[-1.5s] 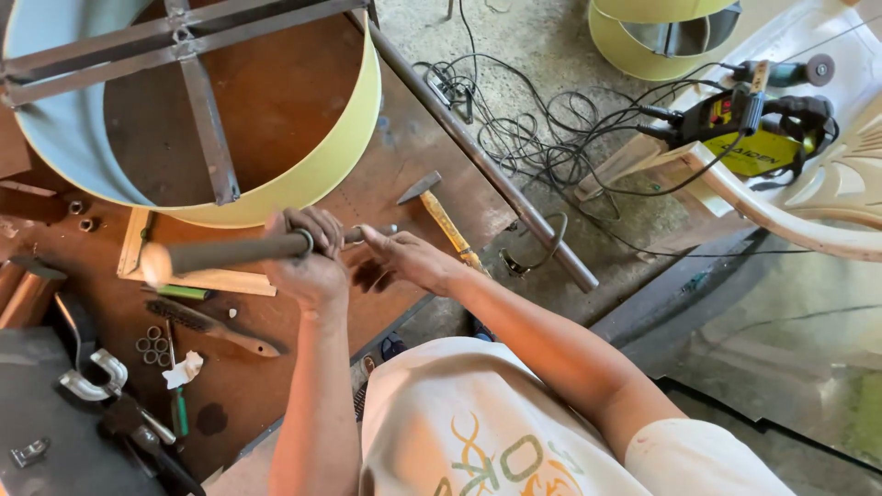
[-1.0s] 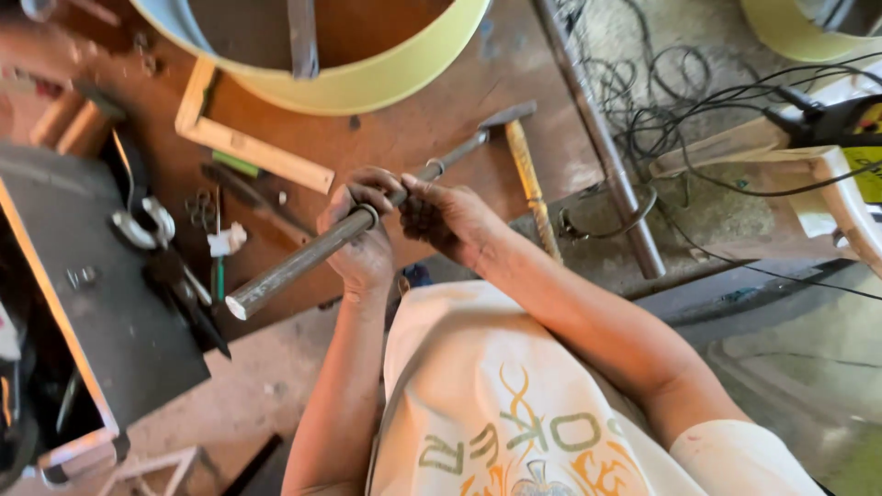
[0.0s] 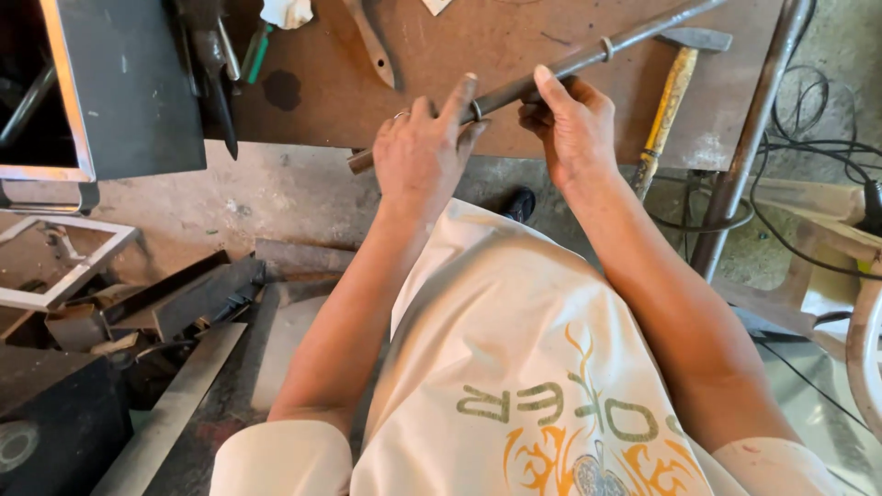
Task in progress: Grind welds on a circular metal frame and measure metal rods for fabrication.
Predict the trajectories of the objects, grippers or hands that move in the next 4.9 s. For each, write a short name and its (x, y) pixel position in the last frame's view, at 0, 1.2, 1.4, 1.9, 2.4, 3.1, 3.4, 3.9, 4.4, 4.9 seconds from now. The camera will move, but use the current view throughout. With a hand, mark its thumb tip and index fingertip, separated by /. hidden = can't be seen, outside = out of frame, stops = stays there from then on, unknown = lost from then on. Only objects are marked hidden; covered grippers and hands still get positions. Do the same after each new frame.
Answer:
threaded steel rod with rings: (531, 84) (617, 60) (617, 61) (618, 61) (612, 60) (665, 65) (663, 73) (604, 84) (621, 90) (624, 85)
left hand: (477, 128)/(458, 76) (482, 122)/(467, 92) (483, 123)/(471, 84) (476, 122)/(463, 92) (483, 124)/(466, 98) (494, 166)/(474, 148) (512, 172)/(495, 154) (486, 174)/(466, 169) (490, 181)/(469, 172) (497, 183)/(477, 174)
right hand: (544, 75)/(540, 85) (594, 61)/(592, 71) (592, 64)/(590, 76) (589, 65)/(586, 77) (583, 66)/(579, 76) (675, 59)/(661, 45) (698, 54)/(679, 40) (629, 96)/(614, 105) (635, 70)/(619, 76) (640, 64)/(633, 65)

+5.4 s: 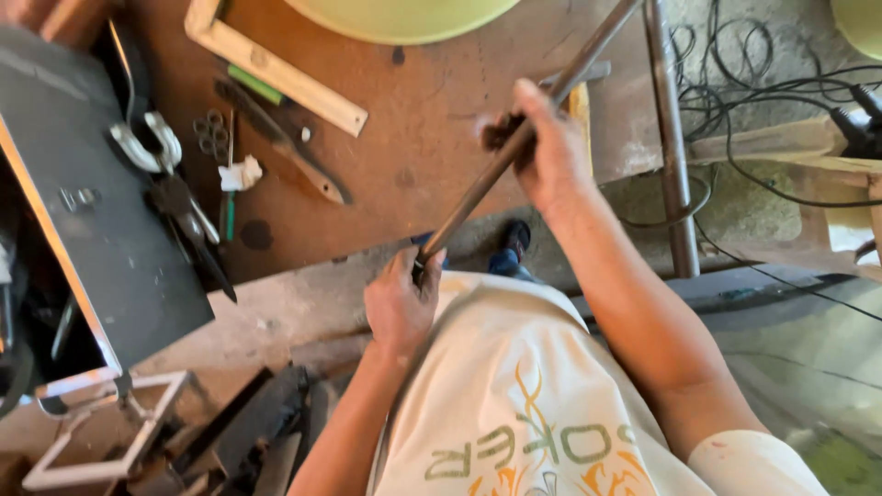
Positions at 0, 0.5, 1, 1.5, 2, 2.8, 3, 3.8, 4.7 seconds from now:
threaded steel rod with rings: (528, 130) (545, 136) (531, 144) (549, 150) (551, 163) (515, 166) (511, 166) (530, 181) (533, 179)
left hand: (442, 255)/(425, 259) (438, 264)/(436, 277) (422, 272)/(410, 265) (420, 285)/(410, 286) (405, 296)/(404, 313) (392, 301)/(389, 302) (395, 302)/(390, 301) (397, 305)/(386, 296) (397, 306)/(382, 292)
right hand: (534, 82)/(524, 94) (547, 89)/(560, 125) (544, 80)/(564, 115) (587, 64)/(605, 106) (623, 69)/(634, 118) (623, 79)/(586, 65) (608, 75)/(582, 65) (624, 75)/(598, 99) (592, 92)/(593, 120)

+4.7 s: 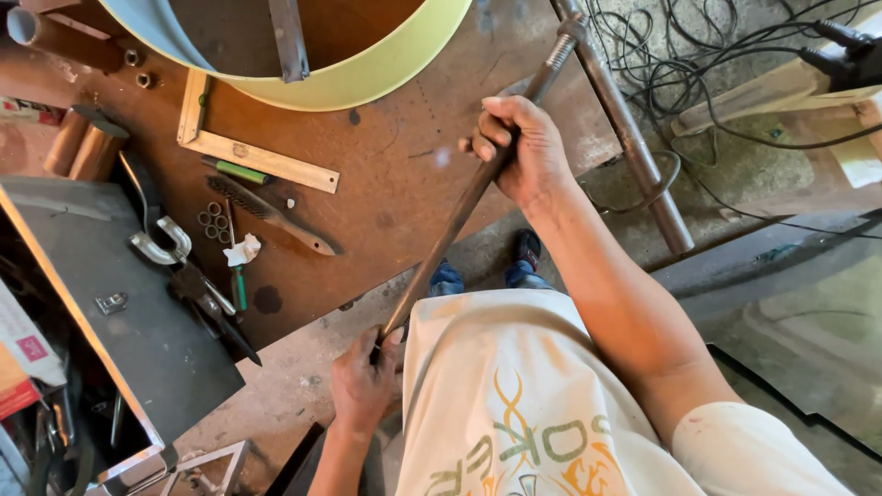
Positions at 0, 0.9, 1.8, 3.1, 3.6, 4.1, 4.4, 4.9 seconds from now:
threaded steel rod with rings: (477, 190) (458, 191) (454, 191) (466, 198) (465, 183) (448, 189) (441, 194) (422, 219)
yellow-handled hammer: (531, 85) (531, 85) (531, 85) (531, 85) (531, 85) (531, 85) (531, 85) (568, 98)
left hand: (393, 339)/(377, 329) (385, 340)/(389, 347) (386, 345)/(389, 350) (408, 341)/(393, 343) (407, 340)/(412, 358) (395, 334)/(397, 339) (393, 316)/(383, 327) (382, 311)/(371, 314)
right hand: (497, 100)/(509, 123) (514, 104)/(483, 103) (516, 101)/(480, 110) (471, 104)/(484, 118) (486, 101)/(476, 127) (494, 116)/(456, 113) (485, 150)/(478, 137) (607, 134)/(619, 122)

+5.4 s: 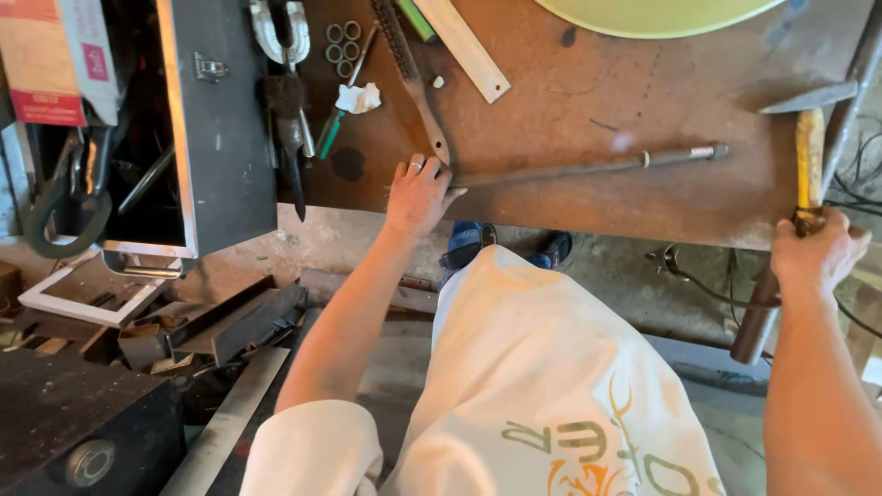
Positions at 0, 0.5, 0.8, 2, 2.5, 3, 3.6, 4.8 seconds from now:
threaded steel rod with rings: (565, 171) (559, 150) stops
yellow-handled hammer: (810, 163) (833, 159) (838, 171) stops
black tape measure with yellow blade: hidden hidden (438, 247) (602, 221) (577, 129) stops
left hand: (462, 191)/(448, 179) (458, 198)/(446, 194) (463, 254)/(445, 255) (609, 254)/(618, 201) (604, 146)/(600, 127) stops
right hand: (785, 229)/(818, 217) (795, 240)/(836, 221) (689, 216)/(713, 199) (639, 212)/(640, 208) (729, 119)/(731, 126) (738, 114)/(738, 118) (681, 156)/(685, 157) (674, 137)/(679, 141)

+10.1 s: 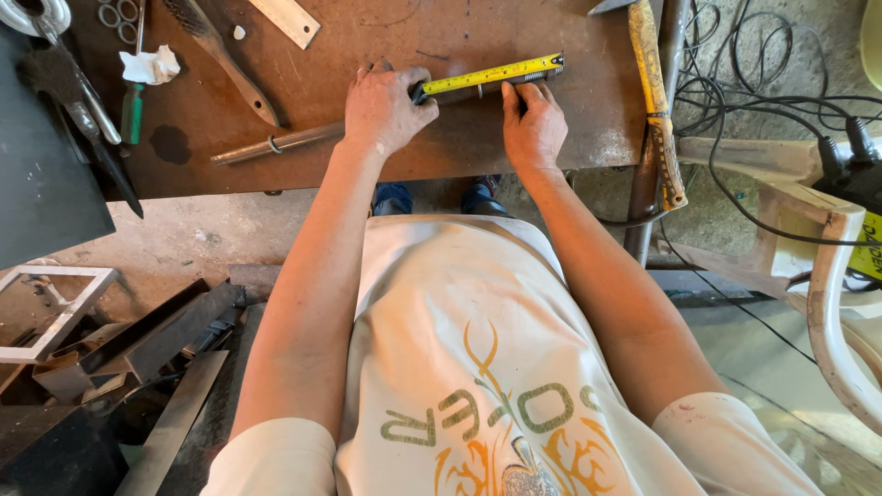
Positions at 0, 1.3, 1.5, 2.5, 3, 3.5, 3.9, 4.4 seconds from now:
black tape measure with yellow blade: (409, 94) (410, 94) (410, 94) (388, 85) (360, 86) stops
left hand: (432, 105)/(426, 81) (433, 106)/(427, 86) (433, 105)/(425, 85) (412, 91)/(397, 47) (453, 106)/(444, 73) (457, 122)/(462, 86) (459, 126)/(469, 95) (457, 127)/(470, 96)
right hand: (506, 85)/(513, 90) (509, 85)/(515, 91) (508, 86)/(516, 91) (502, 99)/(510, 104) (484, 115)/(490, 117) (472, 111)/(472, 117) (470, 116)/(470, 119) (471, 112)/(468, 109)

